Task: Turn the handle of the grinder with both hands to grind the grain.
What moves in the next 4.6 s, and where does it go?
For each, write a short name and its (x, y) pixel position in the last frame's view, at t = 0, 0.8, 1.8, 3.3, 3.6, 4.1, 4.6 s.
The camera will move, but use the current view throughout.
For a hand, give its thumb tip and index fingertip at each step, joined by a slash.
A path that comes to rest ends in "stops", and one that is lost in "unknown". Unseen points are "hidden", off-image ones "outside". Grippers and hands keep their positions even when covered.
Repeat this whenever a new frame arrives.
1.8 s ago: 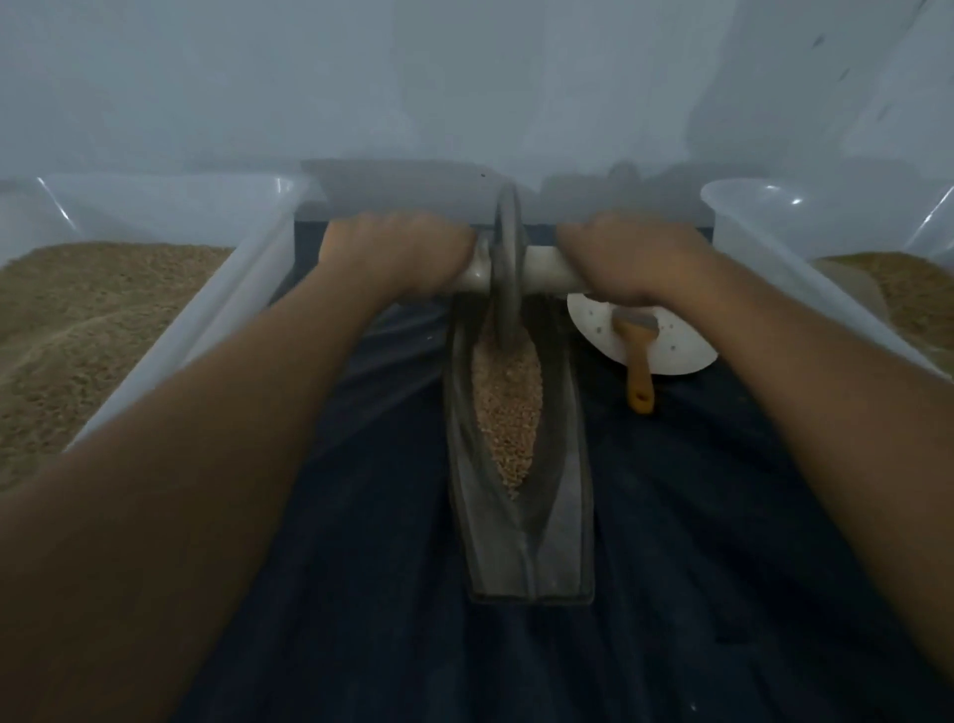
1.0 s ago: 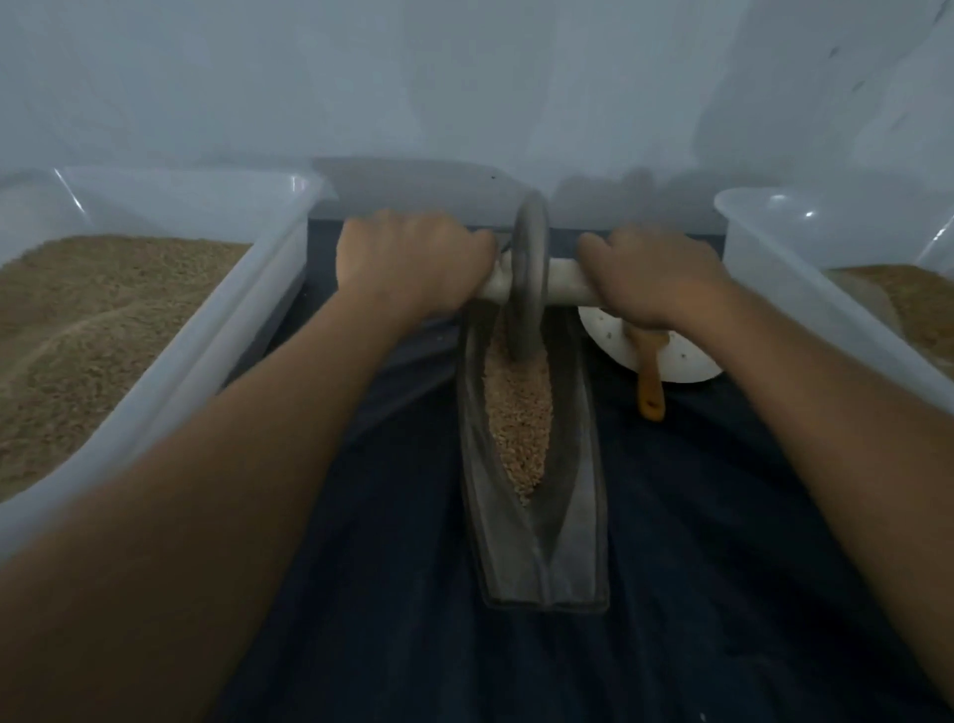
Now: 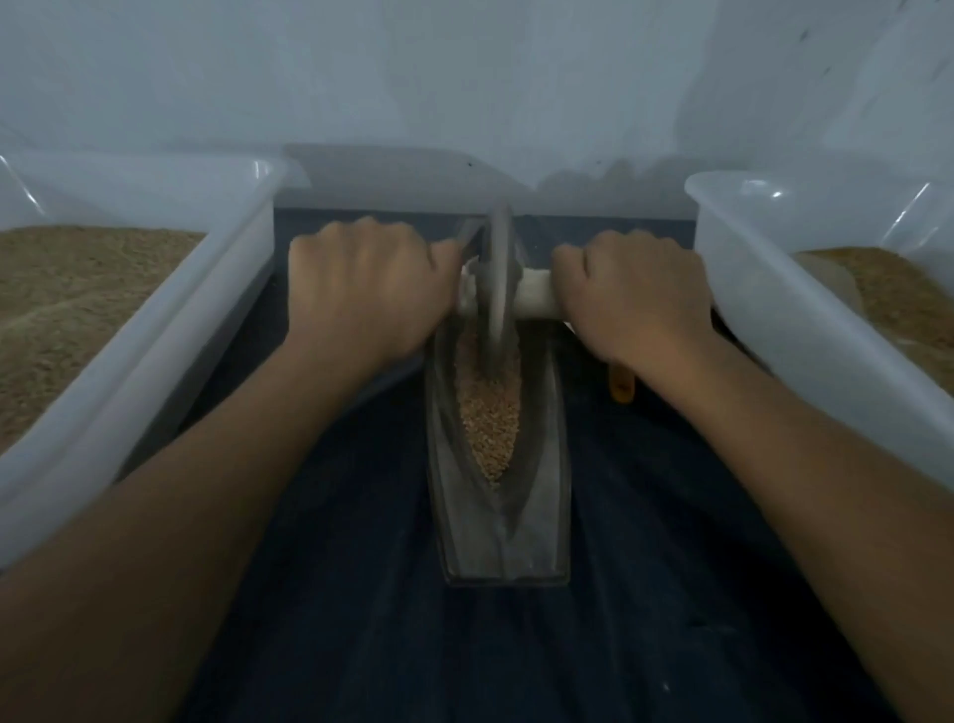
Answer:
metal grinding wheel with wrapped handle: (499, 291) (495, 299) (505, 351) (483, 285) (503, 348) (495, 265) (485, 307)
left hand: (428, 254)/(400, 272) (422, 269)/(401, 283) (412, 308)/(382, 354) (425, 272)/(406, 288) (416, 317)/(389, 358) (434, 229)/(418, 253) (413, 300)/(397, 308)
right hand: (578, 240)/(601, 292) (576, 246)/(601, 307) (608, 307)/(626, 364) (567, 231)/(592, 286) (602, 311)/(622, 369) (572, 247)/(590, 268) (567, 256)/(601, 311)

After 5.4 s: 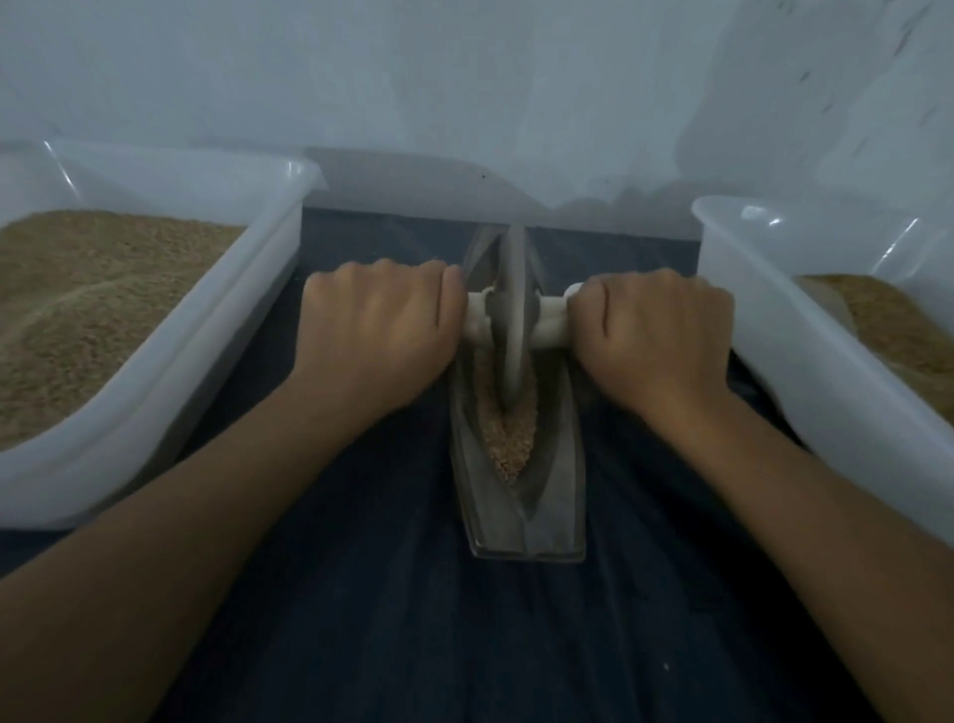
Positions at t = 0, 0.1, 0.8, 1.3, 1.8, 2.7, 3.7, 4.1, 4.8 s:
metal grinding wheel with wrapped handle: (514, 318) (513, 287) (525, 344) (511, 262) (513, 304) (515, 347) (513, 310) stops
left hand: (436, 281)/(421, 309) (437, 248)/(427, 272) (451, 291)/(419, 331) (444, 245)/(433, 252) (448, 279)/(428, 291) (390, 351)/(395, 334) (410, 330)/(409, 311) (421, 309)/(413, 301) (416, 312)/(412, 304)
right hand: (601, 276)/(620, 337) (587, 240)/(605, 286) (624, 315)/(637, 362) (586, 252)/(590, 263) (559, 279)/(588, 323) (638, 340)/(637, 343) (586, 334)/(614, 322) (583, 324)/(617, 318) (586, 332)/(617, 327)

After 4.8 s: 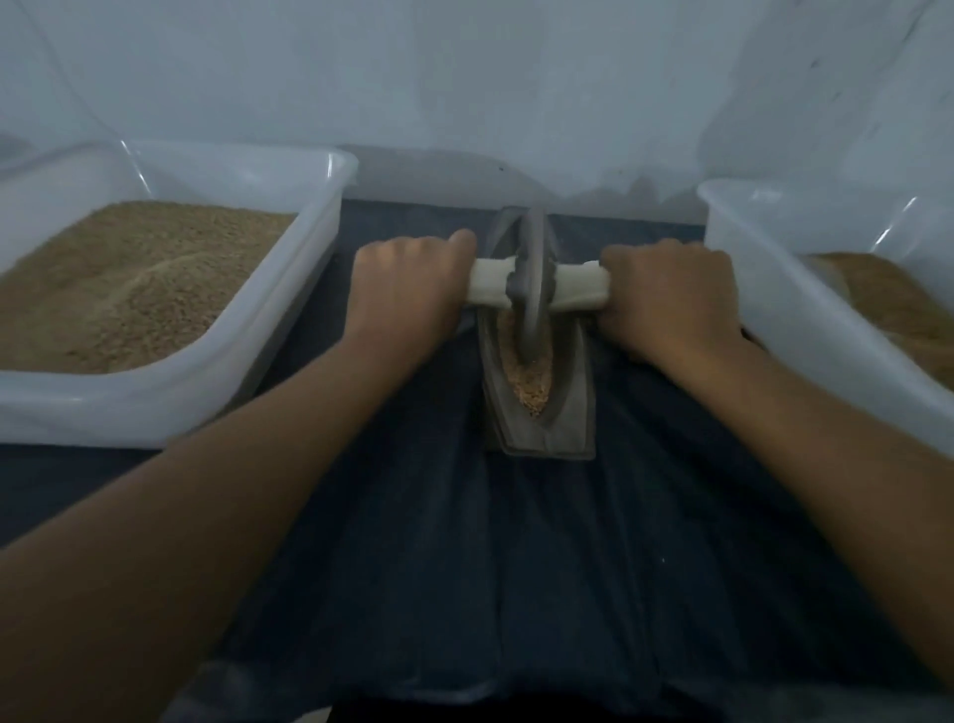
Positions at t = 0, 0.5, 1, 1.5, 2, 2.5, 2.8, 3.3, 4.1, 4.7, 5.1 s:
metal grinding wheel with wrapped handle: (534, 285) (532, 258) (529, 272) (532, 268) (529, 271) (529, 269) (525, 247) (544, 302) (534, 275) (534, 261) (530, 291)
left hand: (446, 282)/(443, 273) (466, 262)/(456, 253) (457, 284)/(450, 265) (466, 266)/(452, 260) (458, 280)/(453, 267) (458, 265)/(450, 261) (460, 264)/(463, 248) (446, 293)/(451, 285) (451, 276)/(453, 266) (459, 253)/(454, 244) (454, 312)/(447, 283)
right hand: (598, 300)/(625, 294) (596, 285)/(615, 279) (597, 294)/(617, 286) (589, 293)/(608, 281) (591, 292)/(609, 285) (594, 292)/(609, 282) (603, 288)/(614, 276) (633, 324)/(640, 319) (597, 306)/(620, 299) (592, 290)/(613, 283) (619, 315)/(627, 305)

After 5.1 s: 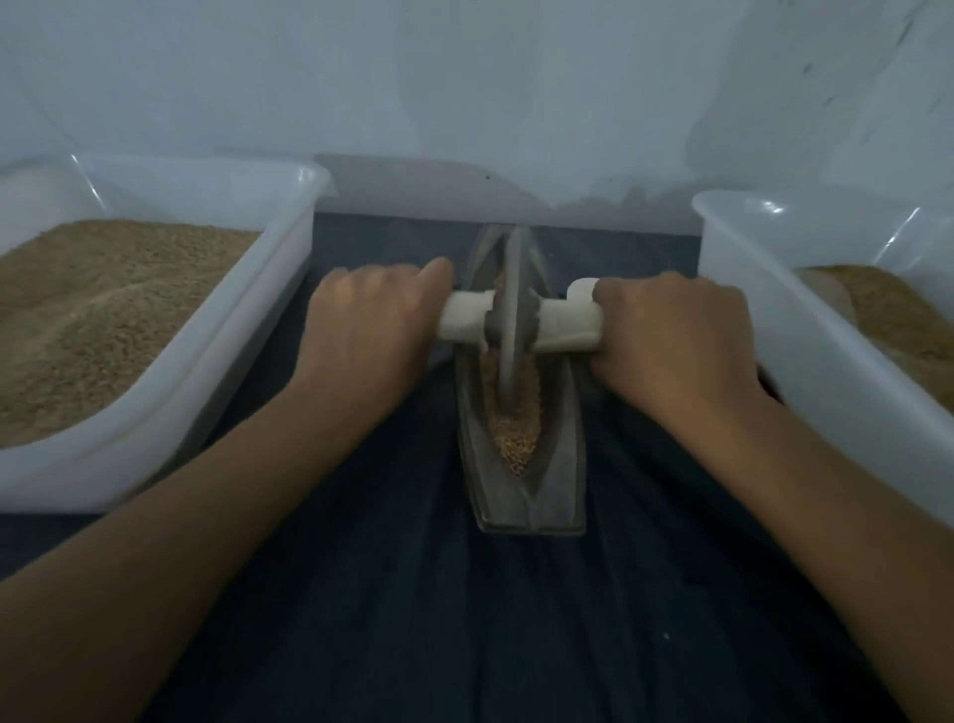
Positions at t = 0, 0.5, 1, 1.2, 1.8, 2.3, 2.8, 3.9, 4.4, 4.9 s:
metal grinding wheel with wrapped handle: (514, 319) (512, 271) (516, 311) (520, 275) (516, 290) (520, 330) (508, 274) (515, 342) (513, 309) (512, 261)
left hand: (432, 342)/(423, 312) (443, 275)/(435, 266) (435, 314)/(427, 297) (447, 267)/(439, 262) (437, 290)/(433, 276) (442, 364)/(429, 331) (456, 239)/(434, 252) (449, 331)/(436, 329) (459, 288)/(439, 301) (455, 224)/(441, 248)
right hand: (612, 342)/(620, 333) (587, 297)/(599, 297) (593, 330)/(611, 321) (577, 306)/(596, 295) (585, 317)/(600, 304) (595, 359)/(625, 339) (571, 212)/(587, 283) (589, 296)/(599, 349) (586, 273)/(589, 318) (582, 219)/(583, 252)

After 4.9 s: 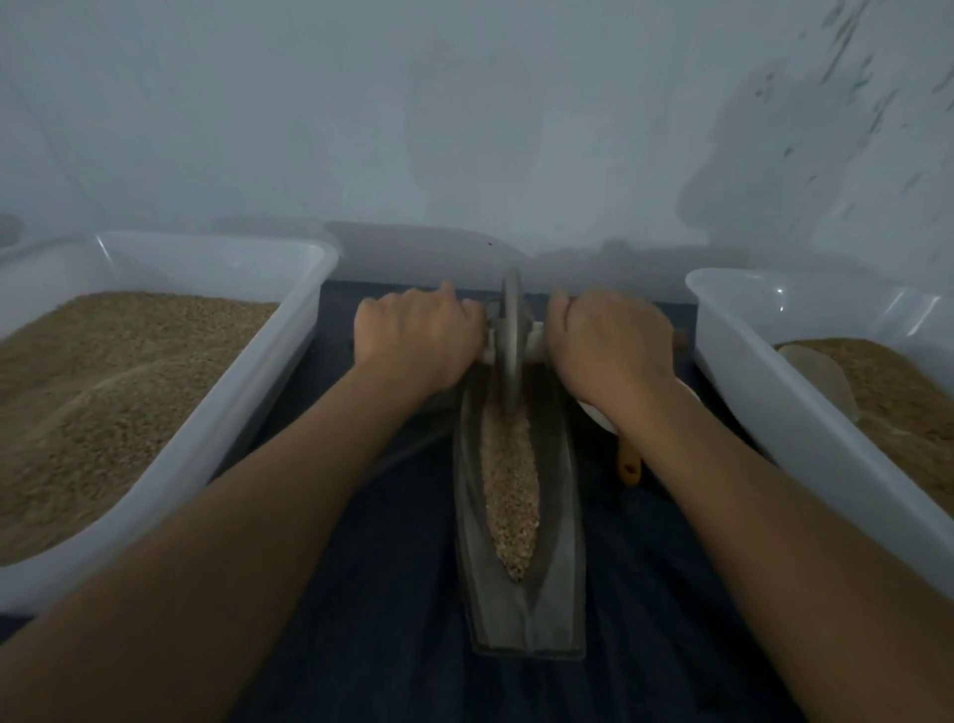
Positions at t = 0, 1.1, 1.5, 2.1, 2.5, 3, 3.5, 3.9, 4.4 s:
metal grinding wheel with wrapped handle: (511, 340) (509, 415) (499, 362) (505, 335) (522, 403) (507, 384) (512, 331) (517, 433) (511, 391)
left hand: (456, 304)/(443, 325) (458, 368)/(447, 343) (446, 348)/(432, 366) (454, 319)/(443, 341) (461, 358)/(440, 361) (451, 361)/(433, 380) (455, 302)/(444, 320) (450, 385)/(438, 370) (451, 373)/(433, 378)
right hand: (579, 302)/(581, 332) (570, 355)/(578, 395) (556, 318)/(573, 369) (557, 303)/(569, 342) (572, 354)/(577, 399) (560, 341)/(576, 396) (557, 300)/(566, 334) (569, 375)/(576, 382) (557, 343)/(569, 376)

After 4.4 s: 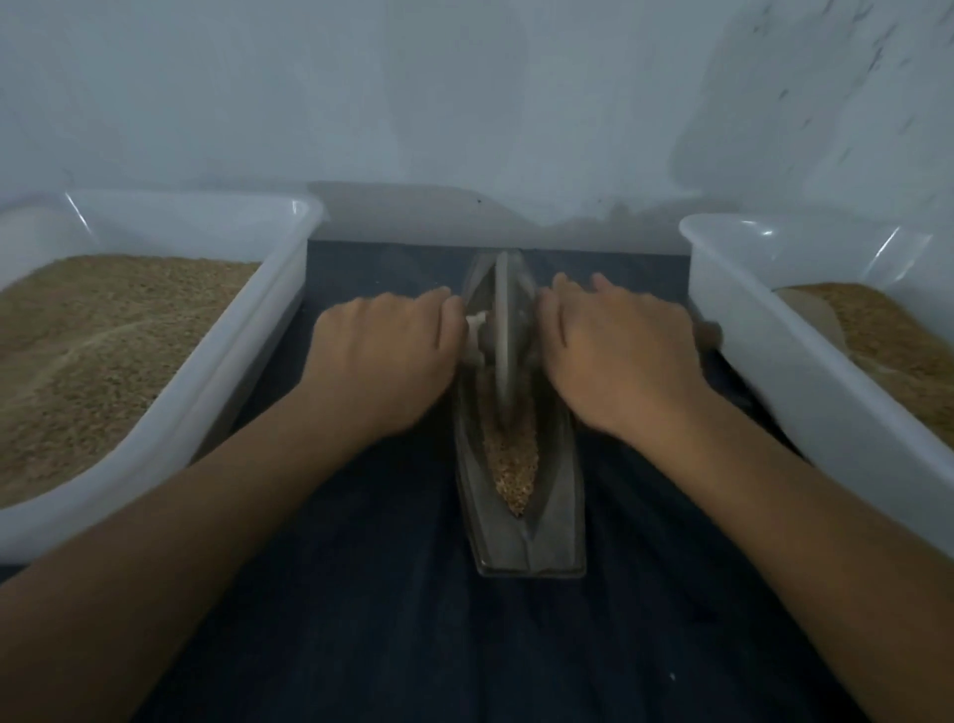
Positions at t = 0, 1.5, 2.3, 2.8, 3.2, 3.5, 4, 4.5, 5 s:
metal grinding wheel with wrapped handle: (507, 338) (518, 372) (538, 375) (516, 343) (511, 284) (515, 341) (502, 277) (511, 334) (519, 384)
left hand: (446, 322)/(428, 330) (453, 334)/(437, 319) (464, 324)/(445, 317) (445, 328)/(425, 337) (452, 261)/(439, 272) (447, 315)/(434, 328) (436, 252)/(429, 272) (449, 303)/(430, 299) (440, 356)/(420, 331)
right hand: (552, 287)/(565, 322) (554, 325)/(564, 315) (562, 319)/(558, 333) (554, 296)/(566, 357) (554, 259)/(559, 292) (560, 303)/(562, 333) (548, 244)/(550, 269) (541, 280)/(557, 326) (560, 337)/(562, 316)

